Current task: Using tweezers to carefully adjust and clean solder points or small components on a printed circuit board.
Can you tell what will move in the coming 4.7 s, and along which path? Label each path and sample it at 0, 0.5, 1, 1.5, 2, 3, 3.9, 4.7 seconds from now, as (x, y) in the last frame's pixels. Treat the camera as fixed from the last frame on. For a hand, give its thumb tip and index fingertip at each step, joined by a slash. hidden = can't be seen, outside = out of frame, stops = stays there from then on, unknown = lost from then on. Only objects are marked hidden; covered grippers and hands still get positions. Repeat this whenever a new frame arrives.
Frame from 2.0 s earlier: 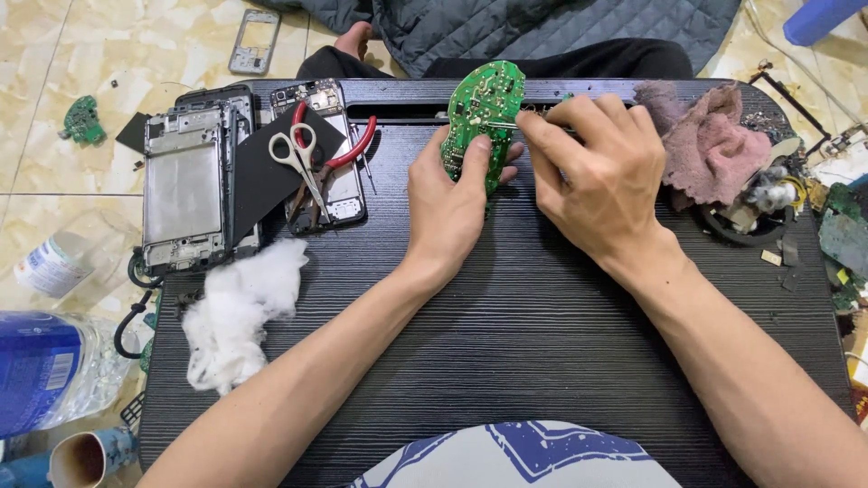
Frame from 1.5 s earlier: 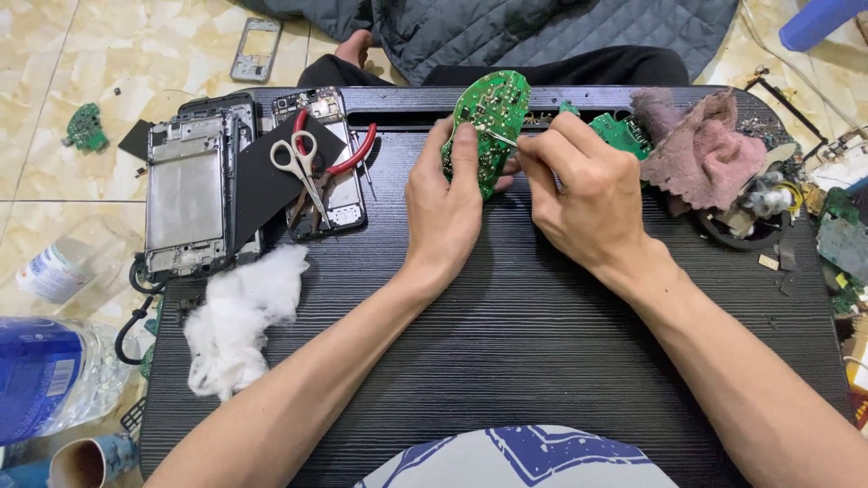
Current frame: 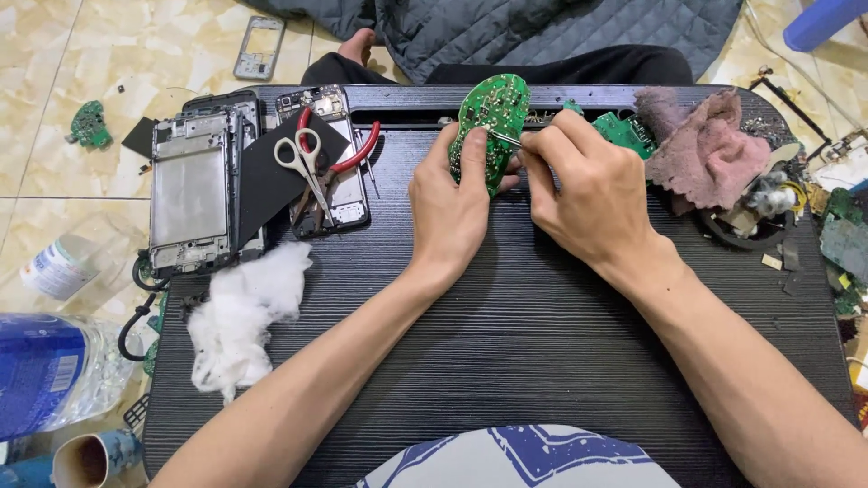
metal tweezers: (515, 142) (512, 150) (513, 155) (527, 144) (514, 135) (527, 129) (521, 129) (517, 137)
left hand: (478, 127)/(473, 117) (462, 128)/(478, 130) (458, 132)/(471, 134) (463, 126)/(475, 124) (483, 141)/(472, 120) (482, 142)/(473, 121) (493, 150)/(483, 127) (487, 143)/(485, 122)
right hand: (523, 142)/(525, 148) (516, 158)/(524, 167) (516, 155)/(519, 171) (520, 148)/(527, 144) (522, 138)/(518, 131) (534, 137)/(530, 130) (537, 128)/(526, 117) (534, 146)/(524, 137)

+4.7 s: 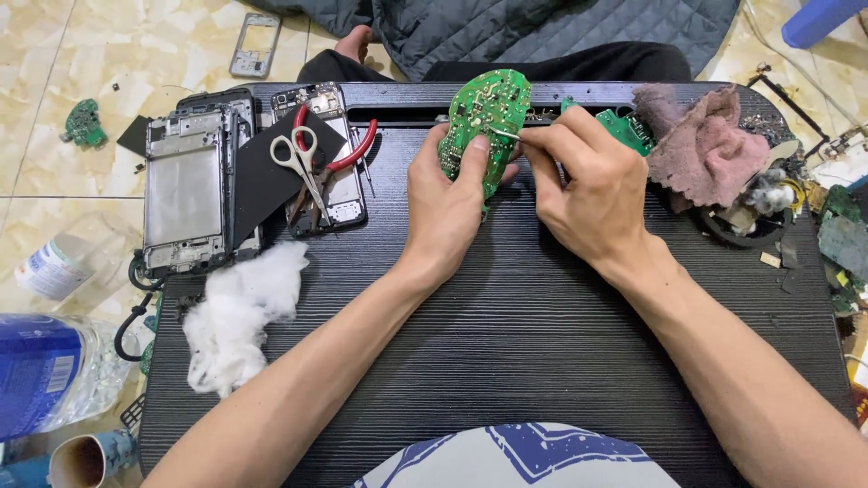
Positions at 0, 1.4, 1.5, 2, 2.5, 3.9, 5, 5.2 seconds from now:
left hand: (486, 141)/(484, 121) (491, 149)/(488, 126) (493, 150)/(489, 129) (493, 152)/(496, 133) (497, 149)/(500, 134) (489, 144)/(483, 130) (483, 153)/(473, 121) (485, 153)/(470, 122)
right hand: (532, 144)/(523, 136) (542, 131)/(531, 120) (543, 129)/(531, 115) (544, 127)/(525, 122) (543, 130)/(529, 124) (542, 146)/(527, 133) (516, 159)/(511, 147) (515, 156)/(510, 146)

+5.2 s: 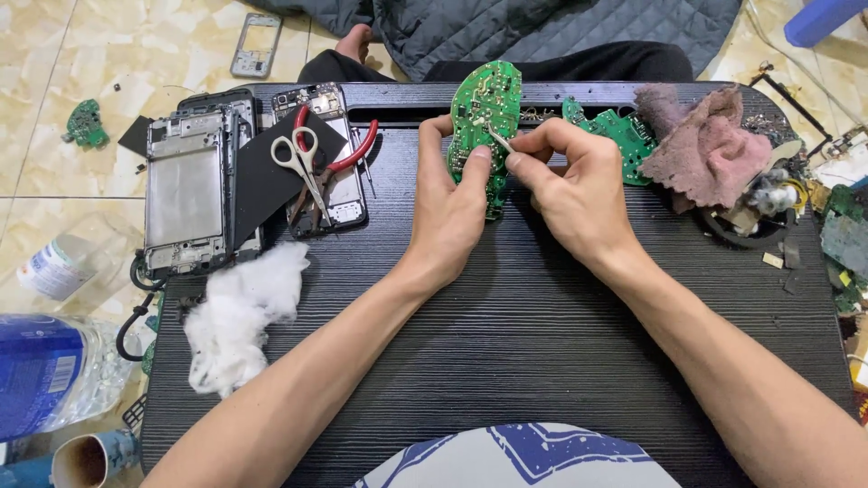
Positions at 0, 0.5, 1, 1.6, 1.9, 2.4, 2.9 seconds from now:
metal tweezers: (505, 144) (509, 142) (523, 142) (506, 140) (506, 141) (510, 140) (517, 140)
right hand: (515, 156)/(509, 146) (520, 154)/(519, 145) (526, 144)/(524, 144) (513, 154)/(516, 148) (516, 152)/(519, 146) (516, 152)/(523, 148) (527, 150)/(530, 145)

